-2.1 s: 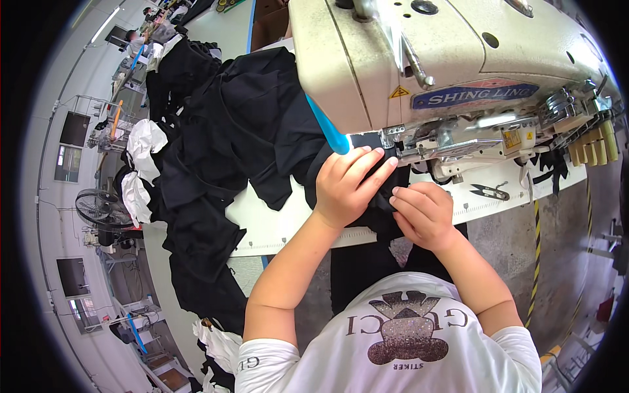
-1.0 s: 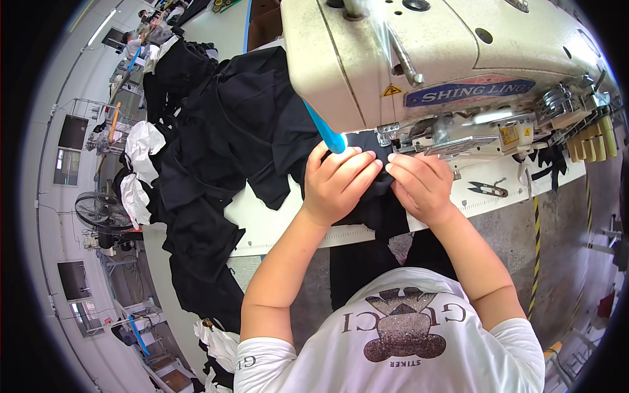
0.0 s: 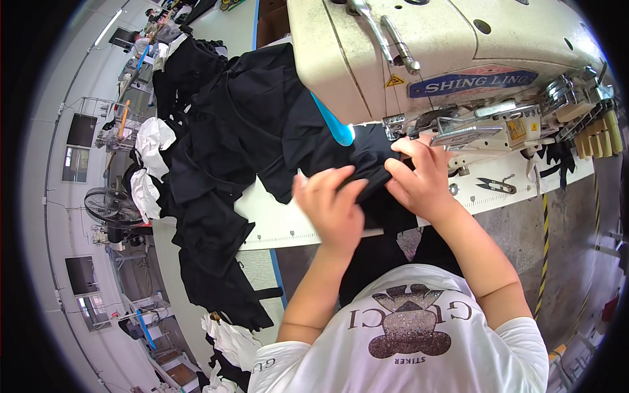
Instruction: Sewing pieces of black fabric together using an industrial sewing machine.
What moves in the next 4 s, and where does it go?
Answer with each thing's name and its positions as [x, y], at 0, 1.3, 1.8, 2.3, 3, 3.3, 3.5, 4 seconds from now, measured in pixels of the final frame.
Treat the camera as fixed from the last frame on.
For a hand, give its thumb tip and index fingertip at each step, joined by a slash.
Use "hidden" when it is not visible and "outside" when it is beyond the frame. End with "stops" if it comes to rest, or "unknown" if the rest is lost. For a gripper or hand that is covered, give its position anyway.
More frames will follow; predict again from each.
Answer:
black fabric garment: [322, 152] [331, 165] [329, 165] [318, 162] [312, 161] [320, 154] [317, 154] [314, 153]
left hand: [344, 196]/[356, 183] [338, 219]/[339, 229] [353, 206]/[342, 202] [385, 189]/[398, 160] [393, 152]/[389, 147] [399, 158]/[398, 155] [392, 161]/[397, 157] [388, 164]/[396, 153]
right hand: [393, 177]/[388, 164] [368, 192]/[370, 192] [367, 196]/[368, 189] [411, 210]/[406, 200] [408, 165]/[407, 159] [410, 197]/[410, 190] [406, 207]/[404, 200] [406, 206]/[403, 198]

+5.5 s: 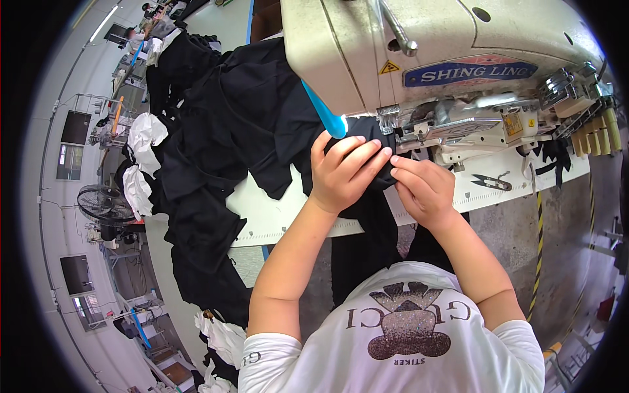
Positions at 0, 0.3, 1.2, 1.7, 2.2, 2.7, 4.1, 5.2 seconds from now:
black fabric garment: [300, 145] [298, 143] [295, 141] [324, 157] [327, 157] [326, 160] [336, 152] [331, 153]
black thread snips: [491, 183] [491, 183] [491, 183] [491, 183] [491, 183] [491, 183] [491, 183] [405, 185]
left hand: [372, 161]/[388, 149] [373, 158]/[380, 152] [368, 160]/[374, 152] [328, 204]/[319, 183] [336, 192]/[338, 177] [336, 201]/[342, 195] [361, 186]/[361, 174] [374, 187]/[373, 176]
right hand: [397, 181]/[396, 170] [397, 174]/[395, 163] [398, 155]/[390, 147] [362, 190]/[359, 178] [367, 183]/[360, 181] [360, 181]/[359, 180] [492, 182]/[492, 171] [403, 191]/[413, 175]

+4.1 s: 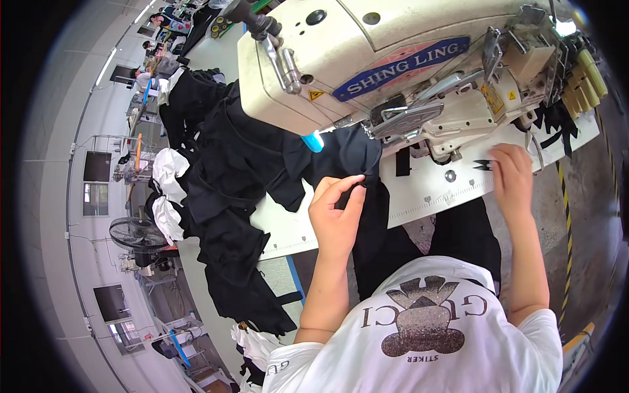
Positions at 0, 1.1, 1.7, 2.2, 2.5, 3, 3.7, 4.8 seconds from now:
black fabric garment: [334, 162] [327, 164] [327, 163] [327, 163] [328, 163] [324, 166] [315, 169] [318, 167]
black thread snips: [488, 164] [386, 182] [389, 182] [389, 184] [413, 207] [487, 163] stops
left hand: [362, 190]/[360, 179] [372, 189]/[368, 178] [373, 189]/[370, 178] [372, 191]/[370, 180] [369, 196]/[374, 184] [334, 191]/[304, 171] [329, 206]/[318, 182] [355, 202]/[346, 196]
right hand: [495, 165]/[492, 153] [395, 188]/[403, 172] [393, 187]/[405, 176] [393, 191]/[404, 179] [422, 212]/[423, 195] [487, 171]/[487, 157] [355, 184]/[350, 179] [364, 190]/[359, 184]

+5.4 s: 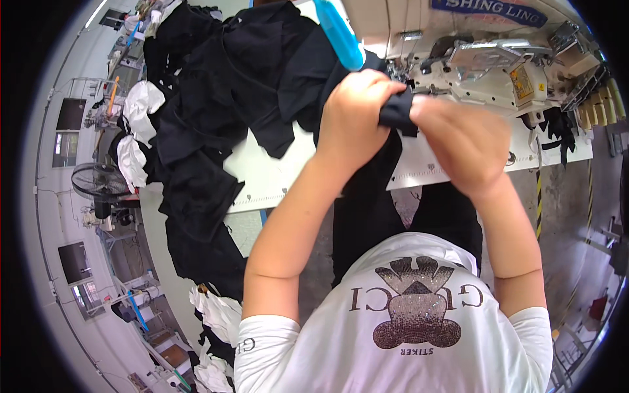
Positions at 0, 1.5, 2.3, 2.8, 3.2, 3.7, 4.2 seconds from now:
left hand: [386, 109]/[398, 92] [375, 131]/[402, 110] [376, 127]/[401, 112] [381, 122]/[395, 109] [381, 117]/[388, 108] [384, 115]/[390, 107] [382, 114]/[389, 102]
right hand: [425, 125]/[420, 112] [409, 167]/[406, 157] [409, 158]/[404, 144] [410, 141]/[408, 127] [408, 128]/[405, 118] [409, 121]/[404, 111] [412, 114]/[405, 103]

